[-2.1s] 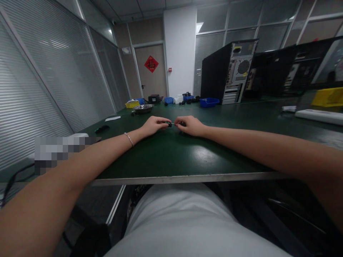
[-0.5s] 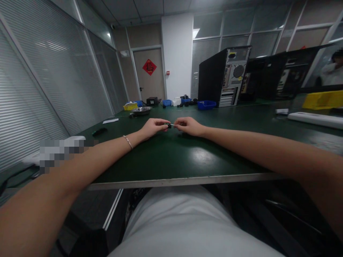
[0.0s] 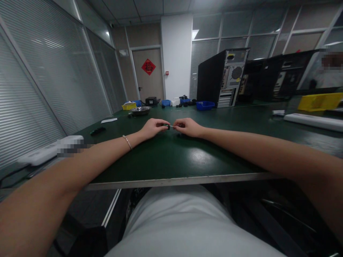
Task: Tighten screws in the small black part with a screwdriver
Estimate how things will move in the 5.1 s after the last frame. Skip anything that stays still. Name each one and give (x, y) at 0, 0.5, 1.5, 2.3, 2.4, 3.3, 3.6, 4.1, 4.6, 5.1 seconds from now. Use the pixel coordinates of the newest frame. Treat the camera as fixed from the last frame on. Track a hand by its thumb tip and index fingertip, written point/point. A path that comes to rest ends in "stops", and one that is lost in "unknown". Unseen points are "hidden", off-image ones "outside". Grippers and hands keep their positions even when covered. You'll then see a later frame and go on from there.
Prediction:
small black plastic part: (168, 127) (169, 125) (151, 121) (169, 132) (169, 132) (167, 131) (167, 131) (170, 126) stops
left hand: (168, 129)/(171, 125) (168, 126)/(170, 123) (152, 122)/(152, 118) (170, 133)/(172, 132) (171, 133)/(173, 131) (166, 136)/(171, 129) (165, 135)/(169, 127) (170, 133)/(172, 123) (171, 131)/(170, 122) (171, 125)/(171, 120)
right hand: (175, 129)/(174, 129) (175, 127)/(173, 128) (174, 128)/(172, 128) (174, 128)/(173, 128) (174, 128)/(173, 128) (178, 136)/(172, 133) (177, 136)/(173, 133) (172, 129)/(171, 124) stops

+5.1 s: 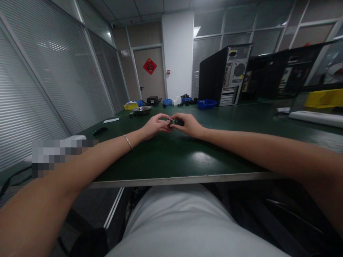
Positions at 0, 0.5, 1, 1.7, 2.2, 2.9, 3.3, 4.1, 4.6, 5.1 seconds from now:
small black plastic part: (170, 124) (149, 112) (144, 112) (138, 112) (165, 125) stops
left hand: (171, 124)/(171, 120) (149, 108)/(152, 111) unknown
right hand: (173, 127)/(170, 122) (173, 128)/(169, 123) (172, 131)/(169, 129) (175, 128)/(174, 125) (178, 125)/(174, 119) (176, 130)/(170, 125) stops

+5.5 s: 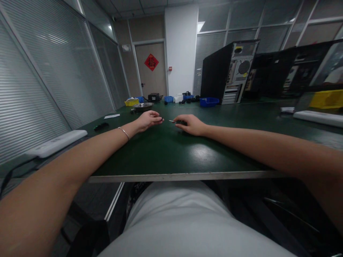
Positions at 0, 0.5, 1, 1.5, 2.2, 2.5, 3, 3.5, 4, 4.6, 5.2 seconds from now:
small black plastic part: (162, 119) (165, 117) (168, 119) (168, 122) (168, 121) (167, 120) (168, 123) stops
left hand: (162, 119)/(160, 115) (166, 122)/(168, 118) (168, 122)/(170, 119) stops

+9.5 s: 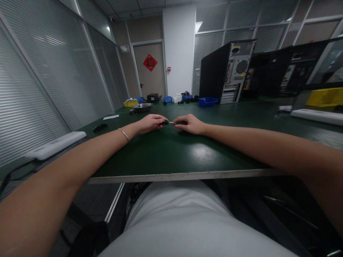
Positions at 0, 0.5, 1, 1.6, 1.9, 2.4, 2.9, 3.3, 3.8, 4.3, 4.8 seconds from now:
small screwdriver with dark green handle: (179, 123) (179, 121) (178, 122) (171, 128) (173, 126) (174, 125) (175, 124) (176, 123) (177, 120) (176, 124) (176, 119)
small black plastic part: (166, 122) (167, 129) (164, 129) (164, 130) (168, 128) (167, 127) (164, 124) (164, 124) (166, 124) (167, 125) (170, 123)
left hand: (166, 121)/(168, 122) (171, 128)/(171, 130) (168, 129)/(171, 128) (163, 136)/(169, 129) (166, 133)/(171, 124) (166, 132)/(171, 123) (165, 129)/(168, 121) (166, 130)/(169, 122) (167, 131)/(171, 122) (168, 131)/(171, 123) (173, 130)/(174, 122)
right hand: (177, 127)/(173, 125) (177, 125)/(173, 123) (174, 126)/(173, 123) (167, 134)/(170, 130) (170, 133)/(171, 128) (172, 130)/(171, 128) (173, 131)/(173, 128) (173, 132)/(174, 130) (175, 132)/(175, 128) (175, 131)/(177, 128) (173, 123)/(171, 119)

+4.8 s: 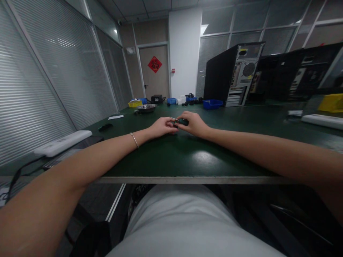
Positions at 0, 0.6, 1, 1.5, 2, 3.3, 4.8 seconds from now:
small black plastic part: (175, 125) (175, 123) (175, 124) (168, 117) (124, 107) (170, 122) (171, 126)
left hand: (178, 132)/(179, 124) (177, 130)/(178, 121) (176, 128)/(178, 119) (168, 115)/(170, 113) (124, 106)/(127, 107) (170, 122)/(173, 121) (170, 126)/(173, 124)

